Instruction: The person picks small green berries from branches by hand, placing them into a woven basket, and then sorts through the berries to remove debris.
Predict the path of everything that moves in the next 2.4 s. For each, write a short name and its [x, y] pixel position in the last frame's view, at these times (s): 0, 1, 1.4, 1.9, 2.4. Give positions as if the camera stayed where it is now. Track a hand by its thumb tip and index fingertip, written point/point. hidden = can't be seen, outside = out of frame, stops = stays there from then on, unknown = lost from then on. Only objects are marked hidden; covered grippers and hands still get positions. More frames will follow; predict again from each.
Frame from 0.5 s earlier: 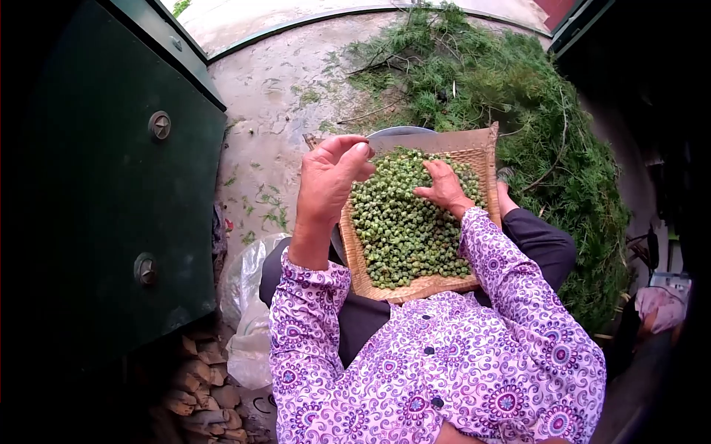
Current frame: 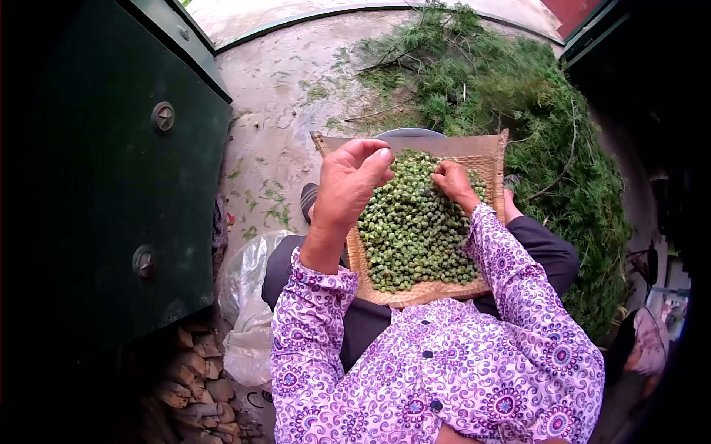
small green berry: [434, 174] [447, 201] hidden hidden hidden
left hand: [387, 152]/[390, 148] [463, 217]/[461, 199] [451, 233]/[457, 226] [451, 201]/[449, 183] [449, 166]/[448, 158]
right hand: [434, 176]/[437, 175] [457, 198]/[451, 197] [485, 203]/[482, 201] [490, 206]/[500, 192] [425, 202]/[430, 176]

